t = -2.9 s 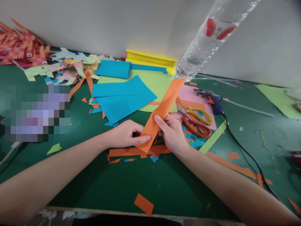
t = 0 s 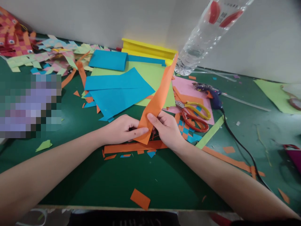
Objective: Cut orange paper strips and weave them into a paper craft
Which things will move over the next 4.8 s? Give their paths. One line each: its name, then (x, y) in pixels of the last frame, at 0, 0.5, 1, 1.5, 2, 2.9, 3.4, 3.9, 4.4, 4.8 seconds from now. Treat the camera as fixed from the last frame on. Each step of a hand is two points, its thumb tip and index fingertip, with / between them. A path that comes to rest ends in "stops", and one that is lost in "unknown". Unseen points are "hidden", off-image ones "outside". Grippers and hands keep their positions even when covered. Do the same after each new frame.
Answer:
wide orange paper strip: (157, 104) (155, 104) (153, 102) (153, 101) (156, 107) (152, 116) (150, 117) (145, 130) (142, 138) (141, 136)
left hand: (147, 130)/(130, 136) (147, 131)/(130, 138) (148, 133)/(130, 138) (147, 133)/(130, 137) (144, 137)/(126, 136) (146, 136)/(126, 135) (145, 135)/(128, 137) (144, 137)/(126, 136) (146, 132)/(132, 137) (144, 133)/(128, 136)
right hand: (148, 113)/(148, 121) (146, 115)/(147, 122) (145, 117)/(143, 121) (144, 117)/(144, 122) (153, 111)/(157, 125) (149, 113)/(149, 123) (153, 110)/(154, 125) (152, 111)/(151, 122) (147, 115)/(147, 124) (147, 115)/(146, 119)

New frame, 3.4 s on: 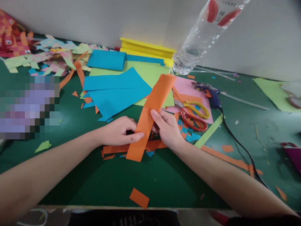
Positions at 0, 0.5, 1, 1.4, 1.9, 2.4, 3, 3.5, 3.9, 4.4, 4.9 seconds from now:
wide orange paper strip: (149, 117) (143, 130) (140, 138) (140, 136) (140, 136) (141, 139) (141, 138) (142, 139) (142, 139) (142, 137) (139, 139)
left hand: (144, 135)/(126, 137) (142, 137)/(125, 136) (144, 132)/(130, 137) (142, 133)/(127, 136) (144, 133)/(128, 136) (144, 134)/(130, 139) (145, 134)/(132, 140) (145, 135)/(130, 139) stops
right hand: (151, 110)/(152, 124) (150, 111)/(150, 122) (146, 115)/(145, 124) (145, 115)/(144, 119) (145, 115)/(143, 116) (142, 119)/(140, 119) (141, 120)/(137, 122) (140, 121)/(136, 122) (140, 121)/(136, 122) (140, 120)/(138, 122) (147, 113)/(147, 124)

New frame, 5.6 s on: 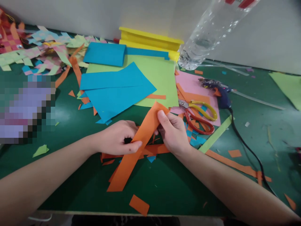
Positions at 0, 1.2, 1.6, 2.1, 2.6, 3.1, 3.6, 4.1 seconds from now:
wide orange paper strip: (137, 146) (138, 152) (134, 150) (134, 152) (134, 153) (134, 154) (134, 157) (132, 155)
left hand: (144, 143)/(125, 145) (147, 141)/(128, 143) (145, 136)/(128, 141) (144, 136)/(127, 140) (144, 137)/(127, 140) (146, 138)/(128, 139) (146, 137)/(128, 140) (144, 135)/(126, 137)
right hand: (160, 111)/(157, 127) (154, 114)/(155, 121) (156, 113)/(153, 117) (153, 113)/(149, 120) (151, 114)/(150, 122) (151, 114)/(149, 122) (149, 116)/(147, 124) (153, 115)/(152, 126)

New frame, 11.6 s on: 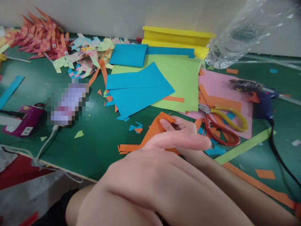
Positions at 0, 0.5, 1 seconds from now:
wide orange paper strip: (153, 133) (145, 143) (137, 155)

